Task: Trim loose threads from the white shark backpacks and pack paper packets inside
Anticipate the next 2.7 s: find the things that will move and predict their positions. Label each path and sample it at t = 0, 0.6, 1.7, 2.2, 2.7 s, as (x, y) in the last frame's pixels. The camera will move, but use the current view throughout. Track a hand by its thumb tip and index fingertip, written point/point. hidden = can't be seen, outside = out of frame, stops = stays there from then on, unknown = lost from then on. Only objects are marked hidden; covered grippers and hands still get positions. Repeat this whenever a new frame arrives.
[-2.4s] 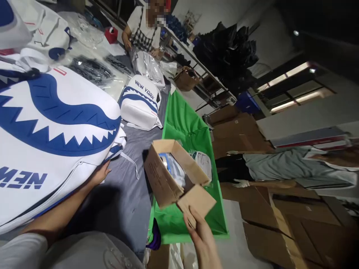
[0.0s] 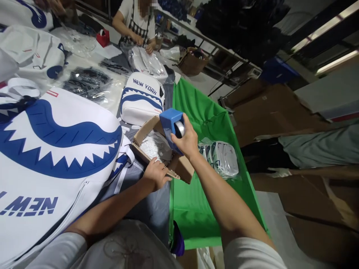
blue tape dispenser: (173, 129) (151, 209) (158, 192) stops
left hand: (170, 179)/(165, 172) (122, 196)/(127, 191) (161, 165)/(157, 163) (160, 167)/(157, 162) (158, 167)/(157, 161)
right hand: (172, 136)/(183, 115) (156, 217)/(147, 188) (160, 137)/(159, 137) (158, 144)/(159, 136) (158, 145)/(155, 139)

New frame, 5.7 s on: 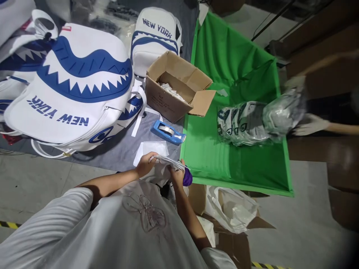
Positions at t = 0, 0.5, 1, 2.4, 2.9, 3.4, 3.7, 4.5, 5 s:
stack of white paper sheets: (167, 162) (176, 170) (179, 174) (179, 176) (186, 189) (160, 166) (161, 164) (161, 165) (163, 169)
white paper sheet: (149, 151) (149, 151) (149, 151) (149, 151) (156, 157) (140, 137) (138, 135) stops
left hand: (156, 159)/(159, 157) (145, 164)/(150, 154) (145, 165)/(151, 156) (146, 167)/(153, 156) (149, 152)/(153, 148) (137, 141)/(141, 136) (153, 168)/(155, 163) (153, 177)/(158, 170) (163, 168)/(162, 162)

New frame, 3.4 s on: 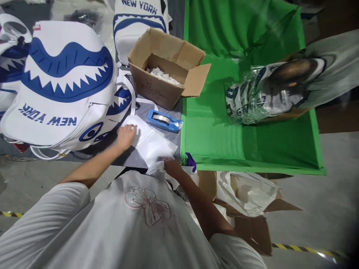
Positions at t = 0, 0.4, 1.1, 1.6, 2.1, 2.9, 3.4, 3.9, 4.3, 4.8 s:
left hand: (133, 135)/(137, 129) (153, 159)/(155, 155) (154, 168)/(159, 161) (162, 159)/(162, 153) (169, 160)/(163, 155) (164, 157)/(162, 152) (167, 156)/(162, 154) (162, 153)/(161, 157) (160, 159)/(162, 159) (132, 127)/(131, 127)
right hand: (164, 167)/(161, 164) (168, 172)/(163, 170) (171, 176)/(168, 174) (171, 169)/(170, 168) (172, 176)/(166, 169) (169, 165)/(167, 158) (166, 169)/(163, 165) (168, 169)/(165, 165) (172, 171)/(170, 168) (172, 171)/(169, 167)

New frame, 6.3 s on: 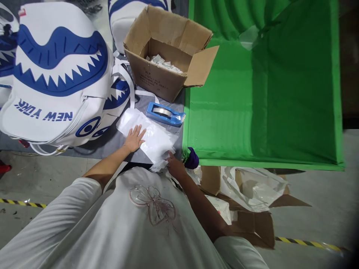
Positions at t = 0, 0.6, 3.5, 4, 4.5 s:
stack of white paper sheets: (161, 153) (161, 165) (190, 161) hidden hidden
left hand: (144, 140)/(145, 130) (146, 131)/(147, 118) (146, 106)/(145, 99) (146, 133)/(144, 121) (136, 132)/(134, 119)
right hand: (170, 166)/(167, 163) (171, 165)/(168, 164) (200, 152)/(197, 150) unknown

